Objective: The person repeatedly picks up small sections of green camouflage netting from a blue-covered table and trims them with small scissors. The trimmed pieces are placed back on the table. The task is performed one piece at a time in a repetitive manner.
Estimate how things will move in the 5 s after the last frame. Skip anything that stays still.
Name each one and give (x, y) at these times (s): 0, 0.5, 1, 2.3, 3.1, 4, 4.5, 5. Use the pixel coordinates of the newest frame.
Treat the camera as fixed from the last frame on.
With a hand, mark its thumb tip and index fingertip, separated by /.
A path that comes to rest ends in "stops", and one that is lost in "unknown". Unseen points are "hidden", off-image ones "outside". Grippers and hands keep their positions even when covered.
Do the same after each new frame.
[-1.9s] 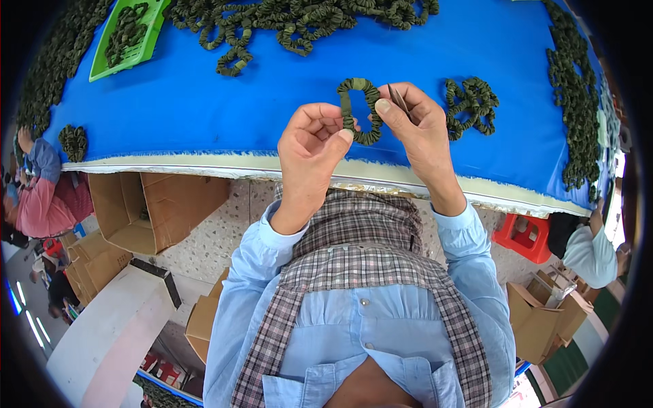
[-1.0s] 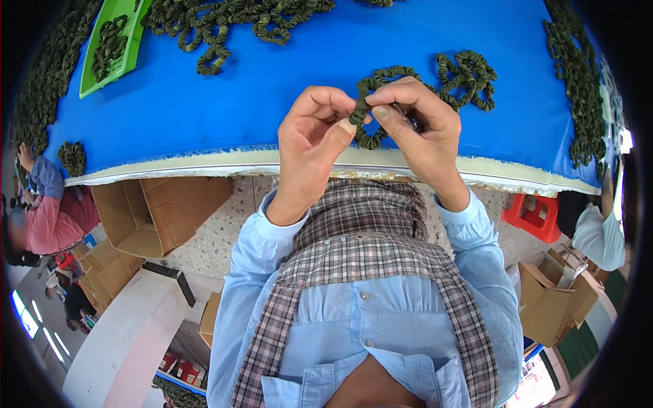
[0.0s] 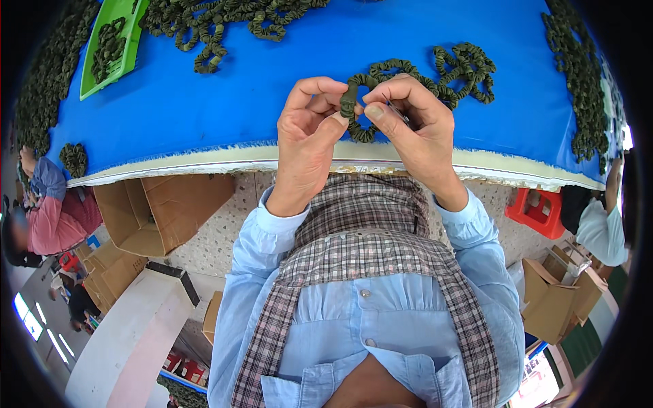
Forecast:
small thread snips: (399, 113) (383, 114) (387, 86) (370, 127) (383, 86) (385, 106) (359, 110) (398, 115)
dark green ruffled fabric loop: (209, 59) (209, 59) (209, 59) (332, 98) (344, 105) (347, 108) (345, 106) (351, 111)
left hand: (347, 116)/(339, 84) (344, 105)/(347, 89) (309, 90)/(308, 82) (329, 115)/(335, 94) (320, 100)/(321, 90) (333, 111)/(330, 86) (334, 114)/(333, 88) (331, 108)/(331, 86)
right hand: (368, 113)/(371, 101) (366, 119)/(369, 106) (382, 85)/(381, 78) (349, 119)/(351, 107) (366, 82)/(355, 98) (370, 114)/(380, 81) (363, 120)/(368, 100) (372, 114)/(372, 88)

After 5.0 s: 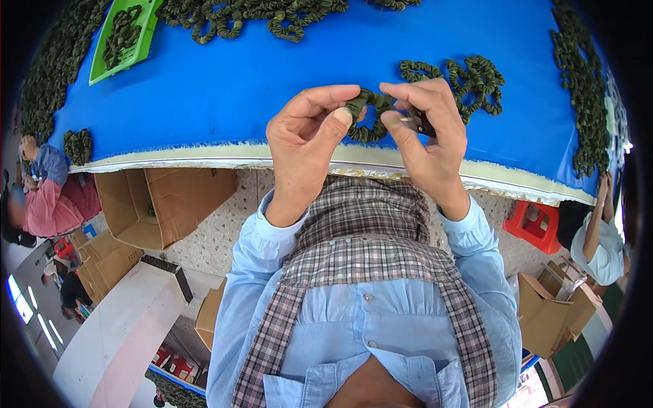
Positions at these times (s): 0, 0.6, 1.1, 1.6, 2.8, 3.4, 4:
small thread snips: (412, 121) (401, 111) (395, 118) (392, 120) (382, 132) stops
dark green ruffled fabric loop: (367, 115) (369, 129) (358, 144) (361, 159) (353, 174) stops
left hand: (348, 110)/(349, 89) (351, 120)/(349, 108) (341, 125)/(348, 126) (355, 137)/(357, 143) (351, 156)/(357, 156) (352, 156)/(357, 155) (353, 150)/(358, 152)
right hand: (386, 119)/(389, 94) (379, 113)/(379, 115) (380, 129)/(374, 113) (389, 130)/(374, 114) (384, 141)/(370, 132) (387, 143)/(373, 133) (389, 134)/(374, 123)

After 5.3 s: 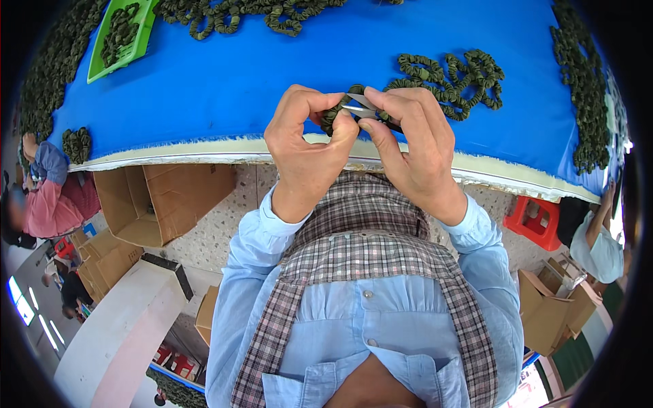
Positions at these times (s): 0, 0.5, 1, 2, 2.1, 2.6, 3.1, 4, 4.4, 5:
small thread snips: (369, 110) (371, 107) (365, 104) (444, 63) (439, 61) (400, 72) (418, 80) (392, 84) (384, 97) (375, 99)
dark green ruffled fabric loop: (342, 111) (341, 110) (341, 111) (400, 97) (400, 97) hidden hidden hidden hidden hidden
dark green ruffled fabric loop: (284, 21) (284, 21) (284, 21) (280, 30) (283, 29) (340, 72) (360, 85) (344, 78) (347, 80) (348, 83)
left hand: (341, 111)/(338, 102) (340, 111)/(338, 101) (339, 110)/(338, 100) (279, 39)/(284, 23) (281, 44)/(283, 31) (335, 90)/(334, 74) (356, 99)/(347, 89) (345, 94)/(330, 84) (348, 96)/(330, 86) (349, 97)/(330, 89)
right hand: (368, 123)/(375, 96) (370, 119)/(378, 92) (374, 116)/(376, 93) (436, 63)/(443, 54) (429, 61)/(437, 50) (369, 75)/(358, 59) (386, 80)/(377, 62) (380, 94)/(386, 65) (379, 111)/(385, 84) (374, 113)/(381, 86)

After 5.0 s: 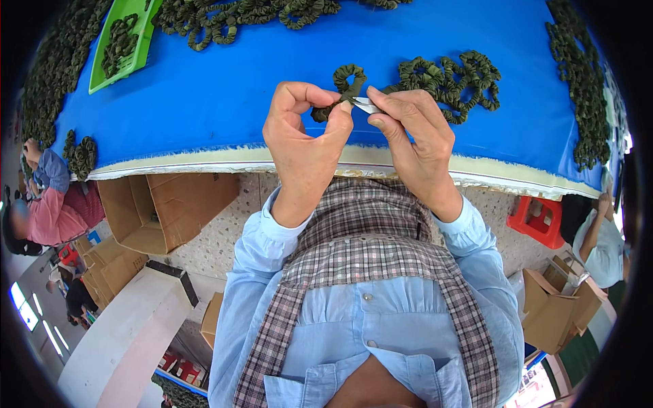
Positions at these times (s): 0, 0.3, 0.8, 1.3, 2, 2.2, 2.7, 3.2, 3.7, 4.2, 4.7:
small thread snips: (370, 106) (369, 106) (363, 101) (367, 100) (381, 94) (382, 92) (367, 107) (358, 112) (377, 109) (475, 66) (409, 9)
dark green ruffled fabric loop: (341, 93) (341, 94) (338, 92) (335, 96) (352, 118) (352, 124) (347, 123) (340, 128) (342, 134) (441, 75) hidden
left hand: (345, 105)/(326, 98) (345, 107)/(326, 97) (346, 110)/(328, 93) (335, 112)/(324, 98) (339, 109)/(333, 104) (338, 109)/(342, 110) (335, 106)/(345, 108) (336, 109)/(343, 108) (333, 113)/(340, 112) (335, 176)/(355, 144) (324, 131)/(335, 127)
right hand: (371, 120)/(376, 93) (372, 117)/(377, 93) (367, 114)/(371, 88) (368, 114)/(373, 91) (366, 97)/(363, 86) (359, 102)/(358, 85) (373, 118)/(377, 96) (367, 122)/(365, 101) (357, 115)/(356, 94) (456, 64)/(461, 60) (393, 14)/(396, 4)

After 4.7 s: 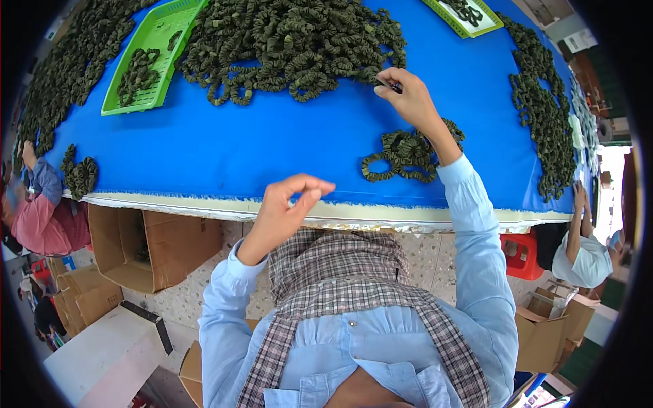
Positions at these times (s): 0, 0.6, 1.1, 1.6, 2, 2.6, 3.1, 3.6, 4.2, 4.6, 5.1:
small thread snips: (392, 86) (382, 137) (376, 146) (377, 147) (374, 148) (381, 170) (369, 170) (365, 167) (358, 169) (380, 165) (388, 161)
dark green ruffled fabric loop: (370, 75) (348, 146) (346, 155) (351, 170) (353, 172) (348, 171) (346, 171) (345, 171) (345, 173) (357, 174) (362, 180)
left hand: (321, 191)/(329, 188) (332, 150)/(331, 134) (332, 155)/(332, 143) (342, 165)/(342, 164) (347, 170)/(343, 163) (347, 171)/(342, 162) (350, 173)/(344, 163) (349, 172)/(344, 164) (351, 175)/(346, 167) (351, 174)/(347, 163) (346, 177)/(342, 168)
right hand: (379, 91)/(382, 81) (370, 141)/(362, 142) (362, 151)/(355, 152) (358, 151)/(358, 150) (361, 148)/(354, 156) (373, 177)/(376, 157) (371, 181)/(371, 162) (369, 178)/(372, 161) (366, 179)/(368, 163) (361, 172)/(361, 158) (366, 160)/(367, 168)

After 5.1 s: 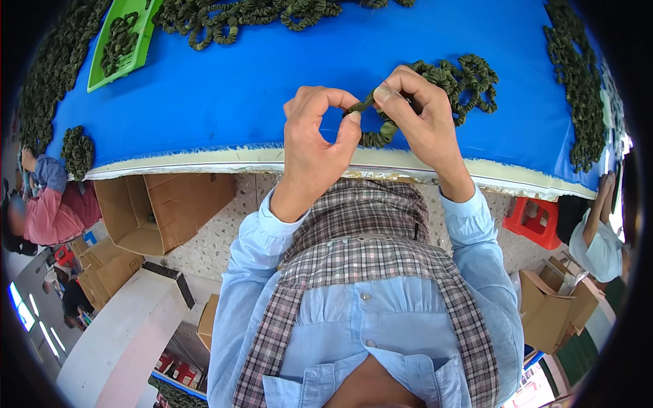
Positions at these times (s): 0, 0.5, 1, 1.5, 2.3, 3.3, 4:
small thread snips: (406, 97) (392, 93) (367, 106) (363, 104) (381, 83) (399, 92) (391, 92)
dark green ruffled fabric loop: (374, 119) (360, 118) (356, 115) (355, 115) (376, 103) hidden hidden
dark green ruffled fabric loop: (297, 16) (297, 16) (297, 16) (297, 16) (287, 20) (352, 97) (354, 122)
left hand: (355, 115)/(349, 104) (352, 107)/(348, 101) (353, 110)/(345, 105) (352, 109)/(344, 103) (294, 27)/(283, 21) (354, 100)/(342, 73) (357, 110)/(354, 94)
right hand: (379, 94)/(380, 105) (371, 103)/(377, 72) (366, 117)/(367, 88) (368, 111)/(365, 85) (378, 93)/(383, 73) (375, 94)/(375, 95) (381, 100)/(363, 102)

